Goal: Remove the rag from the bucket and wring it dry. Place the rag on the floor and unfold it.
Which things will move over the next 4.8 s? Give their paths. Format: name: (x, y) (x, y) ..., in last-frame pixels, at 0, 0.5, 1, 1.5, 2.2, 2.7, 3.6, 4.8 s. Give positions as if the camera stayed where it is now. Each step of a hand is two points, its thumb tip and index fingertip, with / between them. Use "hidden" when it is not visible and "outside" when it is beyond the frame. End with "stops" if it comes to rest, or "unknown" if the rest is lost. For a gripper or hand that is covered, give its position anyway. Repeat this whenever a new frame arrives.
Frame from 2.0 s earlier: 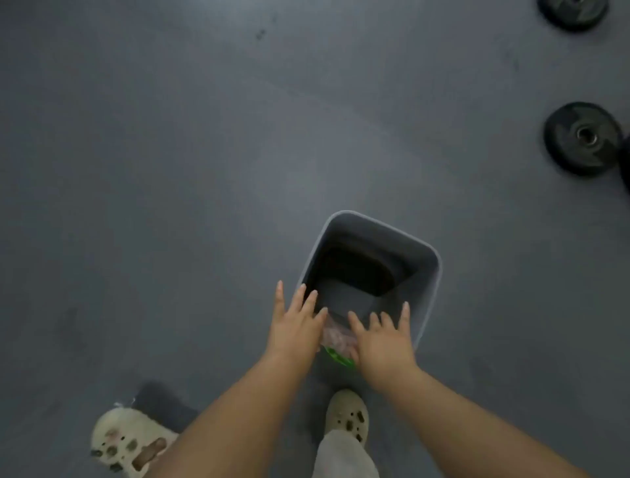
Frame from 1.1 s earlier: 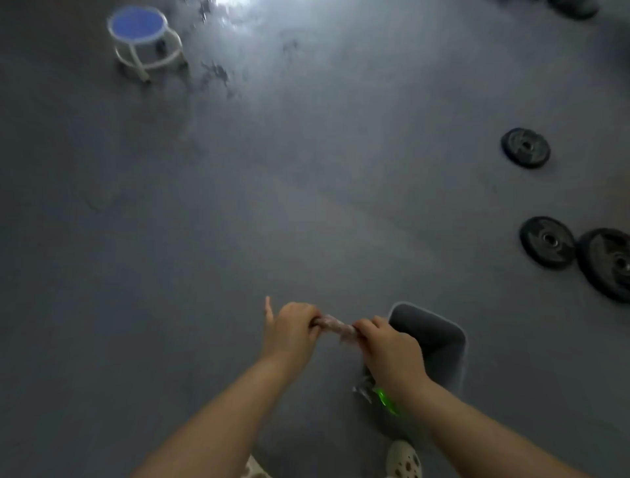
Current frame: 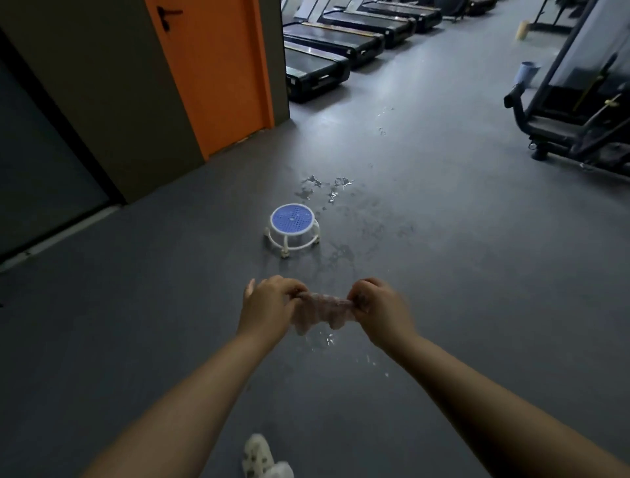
pink patterned rag: (324, 309) (272, 169) (296, 115) (305, 94) (317, 115) (327, 153) (326, 168) (337, 179)
left hand: (297, 294)/(304, 287) (255, 154)/(263, 149) (282, 109)/(287, 106) (295, 88)/(299, 89) (309, 111)/(312, 112) (319, 151)/(321, 152) (320, 161)/(320, 161) (322, 179)/(329, 171)
right hand: (351, 304)/(350, 303) (295, 173)/(295, 172) (311, 118)/(310, 115) (314, 95)/(314, 96) (324, 118)/(322, 118) (334, 157)/(332, 154) (333, 166)/(333, 166) (347, 176)/(352, 174)

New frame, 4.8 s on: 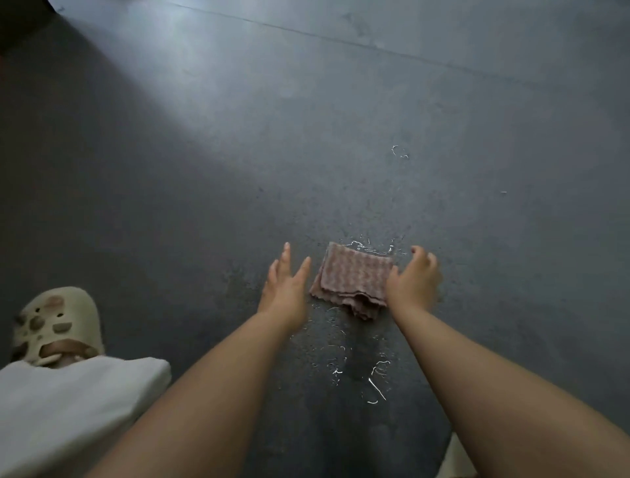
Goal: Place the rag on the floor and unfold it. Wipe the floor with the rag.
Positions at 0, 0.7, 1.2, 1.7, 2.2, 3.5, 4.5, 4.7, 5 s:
pink patterned rag: (354, 279) (403, 236) (335, 250) (335, 253) (358, 231) (394, 149) (463, 171) (400, 161) (444, 170)
left hand: (294, 307)/(306, 251) (305, 284)/(313, 240) (294, 280)/(301, 241) (321, 240)/(311, 267) (352, 204)/(351, 212) (346, 171)/(347, 132) (346, 185)/(350, 144) stops
right hand: (401, 265)/(415, 248) (379, 243)/(386, 226) (322, 269)/(314, 247) (336, 256)/(329, 243) (343, 223)/(351, 222) (385, 140)/(401, 131) (439, 153)/(460, 151) (373, 157)/(383, 143) (420, 169)/(431, 155)

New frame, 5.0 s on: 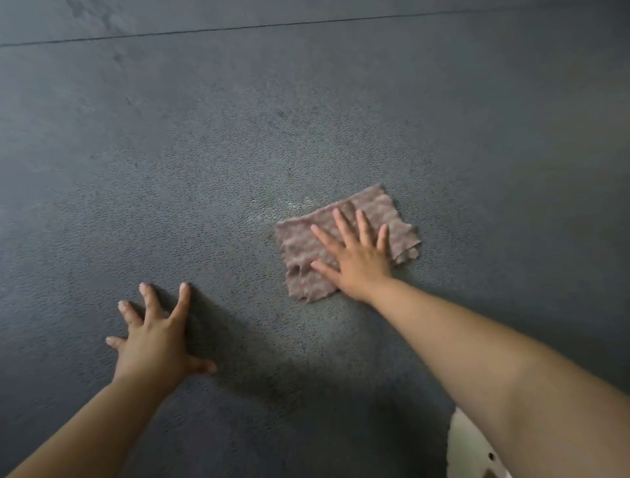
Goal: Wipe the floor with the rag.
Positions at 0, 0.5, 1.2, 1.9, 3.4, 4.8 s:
pink patterned rag: (345, 243) (372, 226) (260, 275) (74, 338) (47, 265) (21, 411)
left hand: (220, 362)/(182, 276) (220, 363)/(184, 278) (101, 427)/(16, 360) outside (110, 257)/(82, 221) (48, 373)/(45, 341)
right hand: (313, 260)/(315, 222) (331, 214)/(353, 194) (217, 288)/(225, 247) (95, 323)/(96, 281) (121, 323)/(129, 274) (116, 342)/(115, 305)

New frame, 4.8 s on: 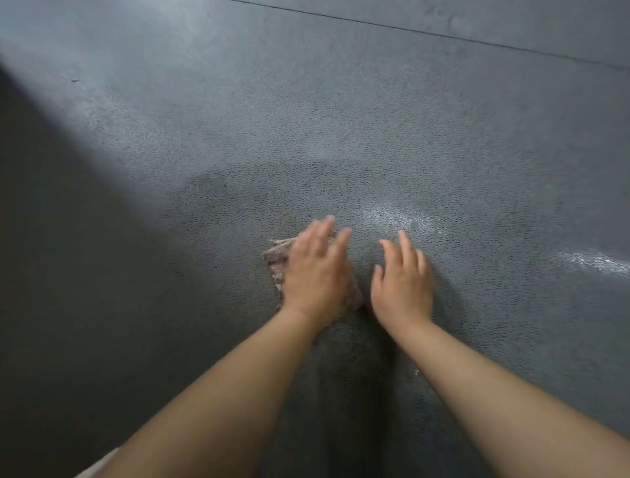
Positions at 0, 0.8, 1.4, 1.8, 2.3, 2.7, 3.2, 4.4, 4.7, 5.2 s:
pink patterned rag: (310, 274) (208, 213) (448, 233) (396, 203) (602, 259) (516, 235) outside outside outside (616, 355)
left hand: (342, 260)/(337, 237) (253, 200)/(213, 184) (473, 234)/(464, 206) (383, 209)/(374, 194) (498, 329)/(495, 249) (497, 345)/(490, 260) (492, 347)/(486, 262) (480, 350)/(472, 265) (483, 349)/(474, 264) (482, 369)/(485, 296)
right hand: (377, 265)/(383, 238) (371, 280)/(386, 247) (485, 257)/(493, 243) (387, 212)/(393, 177) (579, 254)/(613, 235) (502, 246)/(513, 212) outside outside outside (609, 365)/outside

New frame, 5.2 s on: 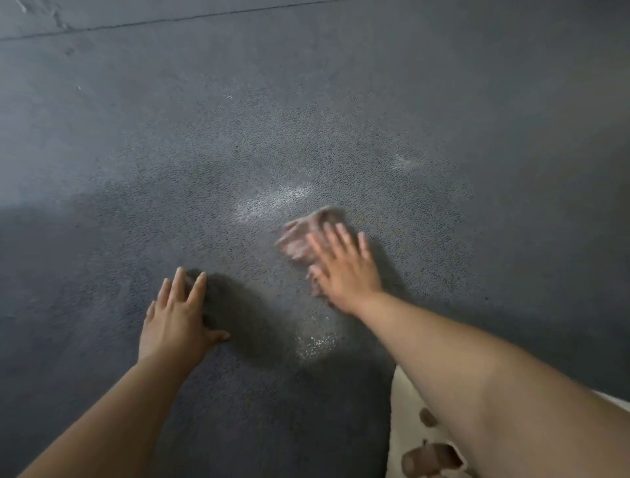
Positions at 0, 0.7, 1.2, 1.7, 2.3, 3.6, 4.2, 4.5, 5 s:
pink patterned rag: (315, 246) (187, 393) (215, 243) (222, 307) (23, 458) outside outside (14, 309) outside
left hand: (230, 326)/(199, 264) (123, 440)/(80, 366) (114, 459)/(68, 383) (112, 462)/(69, 383) outside outside outside (67, 317)/(50, 273) outside
right hand: (314, 257)/(317, 224) (202, 430)/(196, 388) (187, 261)/(203, 225) (205, 329)/(214, 285) (43, 473)/(22, 444) (36, 396)/(52, 339) (37, 398)/(53, 337) (47, 398)/(61, 337) (116, 423)/(126, 367)

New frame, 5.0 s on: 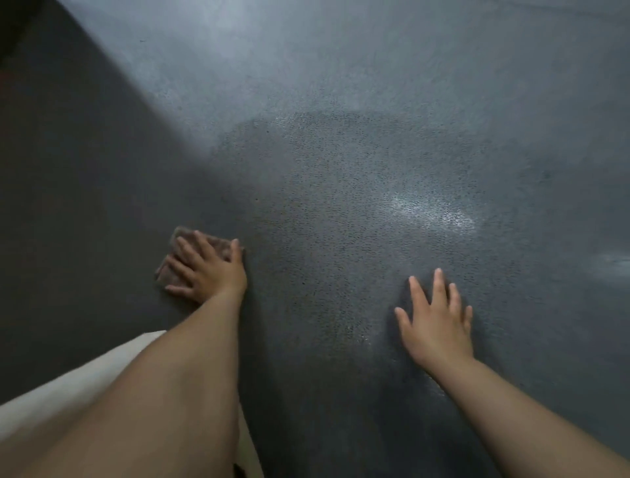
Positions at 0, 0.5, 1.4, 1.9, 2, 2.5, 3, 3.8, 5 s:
pink patterned rag: (197, 262) (343, 269) (354, 279) (413, 319) (452, 358) (445, 332) (477, 264) (493, 372) outside
left hand: (237, 240)/(195, 232) (374, 296)/(368, 248) (383, 315)/(375, 264) (464, 358)/(445, 299) (493, 417)/(485, 356) (399, 310)/(397, 265) (414, 371)/(405, 279) (411, 371)/(403, 277) (599, 457)/outside
right hand: (397, 305)/(413, 272) (421, 308)/(424, 278) (446, 312)/(435, 283) (502, 331)/(498, 301) (518, 343)/(519, 316) (411, 345)/(418, 316) (447, 265)/(451, 232) (477, 393)/(465, 353) (626, 349)/outside

